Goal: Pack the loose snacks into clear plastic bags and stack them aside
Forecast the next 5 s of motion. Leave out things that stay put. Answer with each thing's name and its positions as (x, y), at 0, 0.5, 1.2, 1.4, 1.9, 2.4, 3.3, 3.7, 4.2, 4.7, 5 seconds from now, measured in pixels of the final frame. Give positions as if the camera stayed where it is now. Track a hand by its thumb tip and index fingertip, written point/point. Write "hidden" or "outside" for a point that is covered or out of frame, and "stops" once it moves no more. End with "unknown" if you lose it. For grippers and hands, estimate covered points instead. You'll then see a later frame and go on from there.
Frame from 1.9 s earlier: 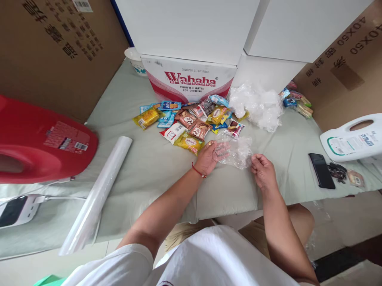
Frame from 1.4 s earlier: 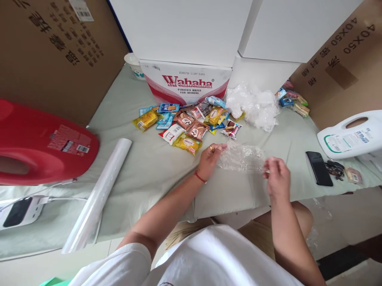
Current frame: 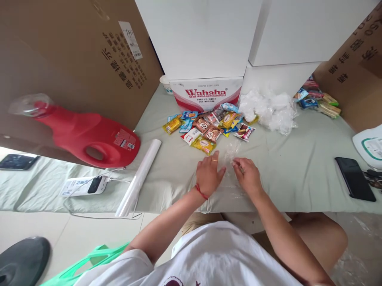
clear plastic wrap sheet: (230, 171) (228, 184) (237, 182) (234, 183) stops
dark blue cookie packet: hidden hidden (226, 128) (226, 128) (230, 124) (228, 178) stops
brown snack packet: (212, 133) (212, 133) (212, 133) (212, 133) (212, 133) (212, 133) (231, 146) (247, 158) (227, 144) stops
left hand: (225, 167)/(219, 158) (197, 164)/(193, 159) (221, 173)/(224, 160) (221, 173)/(224, 160) (221, 173)/(222, 160) (218, 170)/(222, 159) stops
right hand: (233, 163)/(232, 161) (256, 166)/(256, 171) (255, 137)/(252, 138) (231, 128)/(229, 127) (238, 121)/(236, 122) (227, 168)/(228, 172) (233, 146)/(228, 139) (249, 154)/(243, 148) (220, 120)/(219, 122) (206, 119)/(204, 118) (219, 120)/(217, 121)

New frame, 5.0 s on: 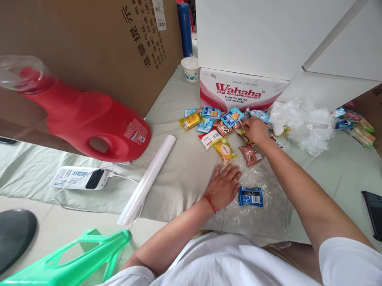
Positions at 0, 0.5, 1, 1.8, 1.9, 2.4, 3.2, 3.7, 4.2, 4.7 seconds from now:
clear plastic wrap sheet: (257, 203) (257, 203) (257, 203) (257, 203) (257, 203) (262, 200) (256, 200) (247, 192) (246, 194) (254, 197)
dark blue cookie packet: (251, 196) (251, 196) (251, 196) hidden hidden hidden hidden (248, 197) (242, 200) (249, 208)
clear snack packet with red ends: hidden (239, 120) (246, 119) (247, 198) (249, 198) (250, 199) (258, 199) (247, 189) (243, 190) (251, 199)
blue cracker packet: (232, 118) (216, 116) stops
left hand: (240, 186)/(243, 174) (240, 185)/(243, 174) (240, 185)/(243, 173) (237, 185)/(242, 173) (238, 185)/(242, 173) (245, 200)/(253, 194) (247, 205)/(258, 205) (231, 189)/(224, 194) (232, 238)/(238, 240) (243, 199)/(243, 191)
right hand: (246, 126)/(241, 126) (233, 128)/(229, 125) (258, 121)/(250, 119) (249, 206)/(246, 188) (251, 201)/(246, 186) (253, 196)/(247, 186) (267, 198)/(258, 197) (257, 187)/(253, 188) (254, 189)/(252, 193) (261, 190)/(257, 197)

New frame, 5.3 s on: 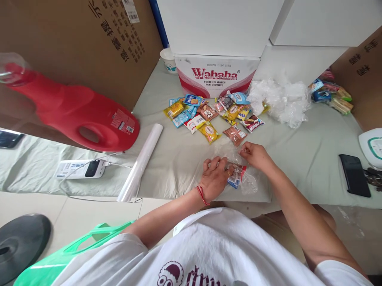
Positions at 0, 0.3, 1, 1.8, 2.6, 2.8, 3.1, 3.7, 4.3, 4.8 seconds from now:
clear plastic wrap sheet: (238, 171) (231, 173) (225, 172) (243, 186) (241, 186) (239, 188) (234, 177) (264, 167) (325, 100) (323, 96)
dark blue cookie packet: (234, 180) (230, 184) (219, 179) (234, 185) (239, 187) (235, 181) (231, 175) (262, 167) (324, 101) (322, 98)
clear snack packet with red ends: (236, 169) (232, 174) (230, 172) (241, 178) (246, 182) (244, 184) (244, 177) (276, 166) hidden hidden
left hand: (226, 173)/(232, 168) (224, 173)/(227, 174) (221, 162)/(205, 145) (233, 175)/(237, 176) (236, 183)/(243, 181) (232, 189)/(240, 183) (236, 204)/(243, 196) (258, 173)/(261, 167) (262, 174)/(264, 175) (262, 173)/(261, 176)
right hand: (240, 152)/(242, 154) (232, 177)/(224, 169) (230, 184)/(216, 174) (259, 181)/(258, 175) (252, 189)/(241, 186) (256, 179)/(240, 188) (246, 181)/(242, 183) (271, 171)/(269, 163) (329, 103)/(329, 102) (337, 81)/(321, 83)

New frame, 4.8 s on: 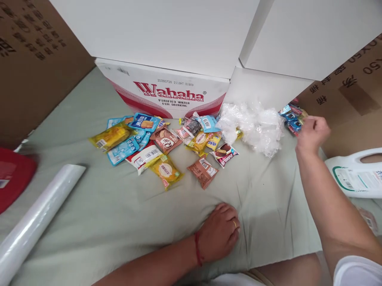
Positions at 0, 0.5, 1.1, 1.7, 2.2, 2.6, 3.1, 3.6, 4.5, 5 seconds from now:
crumpled clear plastic wrap sheet: hidden (262, 123) (223, 210) (224, 208) (226, 210) (227, 210) (228, 211) (228, 211) (228, 205) (228, 202)
heap of crumpled plastic wrap: (251, 126) (251, 126) (251, 126) (260, 124) (259, 125) (260, 129) (267, 133) (267, 127) (258, 131) (256, 130)
left hand: (238, 231)/(238, 234) (233, 211)/(232, 213) (229, 203)/(227, 202) (227, 199)/(218, 208) (231, 203)/(218, 212) (232, 205)/(222, 213) stops
right hand: (311, 117)/(295, 116) (261, 136)/(260, 135) (256, 200)/(247, 198) (240, 122)/(241, 123) (235, 123)/(236, 122) (221, 129)/(227, 131) (215, 123)/(228, 112) (239, 119)/(239, 110) (240, 131)/(246, 123) (223, 208)/(225, 196)

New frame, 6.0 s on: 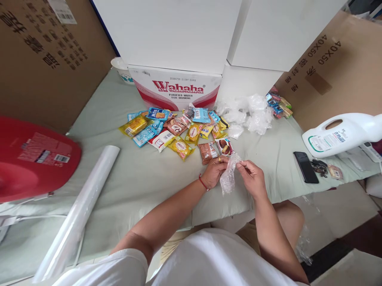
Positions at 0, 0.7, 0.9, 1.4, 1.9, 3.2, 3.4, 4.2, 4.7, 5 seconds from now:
crumpled clear plastic wrap sheet: (229, 173) (237, 170) (238, 171) (245, 181) (237, 177) (238, 173) (234, 171) (239, 168) (241, 176) (243, 175)
left hand: (232, 165)/(229, 166) (229, 157)/(226, 159) (231, 157)/(226, 160) (249, 182)/(247, 177) (223, 170)/(221, 170) (225, 169)/(219, 173) (224, 168)/(219, 170) (223, 167)/(218, 170) (221, 168)/(218, 173) (226, 170)/(218, 168)
right hand: (238, 165)/(236, 167) (252, 165)/(248, 168) (258, 160)/(255, 164) (255, 161)/(252, 166) (257, 163)/(254, 167) (262, 163)/(256, 167) (247, 172)/(245, 165) (256, 173)/(256, 174) (256, 179)/(256, 178) (256, 176)/(255, 175)

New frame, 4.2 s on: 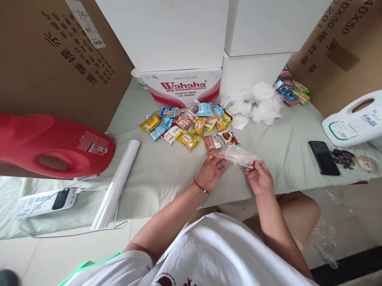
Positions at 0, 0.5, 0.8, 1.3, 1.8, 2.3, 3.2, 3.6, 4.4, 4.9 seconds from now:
crumpled clear plastic wrap sheet: (239, 156) (240, 164) (242, 163) (241, 162) (226, 165) (219, 166) (221, 173) (231, 185) (267, 192) (256, 173)
left hand: (222, 156)/(218, 158) (222, 157)/(218, 161) (224, 158)/(218, 157) (219, 148)/(217, 157) (203, 147)/(200, 155) (215, 162)/(208, 161) (192, 180)/(185, 181) (227, 164)/(217, 154) (236, 172)/(229, 173) (237, 175)/(227, 177)
right hand: (256, 161)/(257, 163) (255, 166)/(256, 167) (255, 163)/(256, 164) (256, 163)/(258, 166) (266, 163)/(268, 159) (229, 167)/(226, 169) (252, 165)/(254, 169) (248, 171)/(248, 173) (245, 174)/(238, 172) (269, 179)/(249, 167)

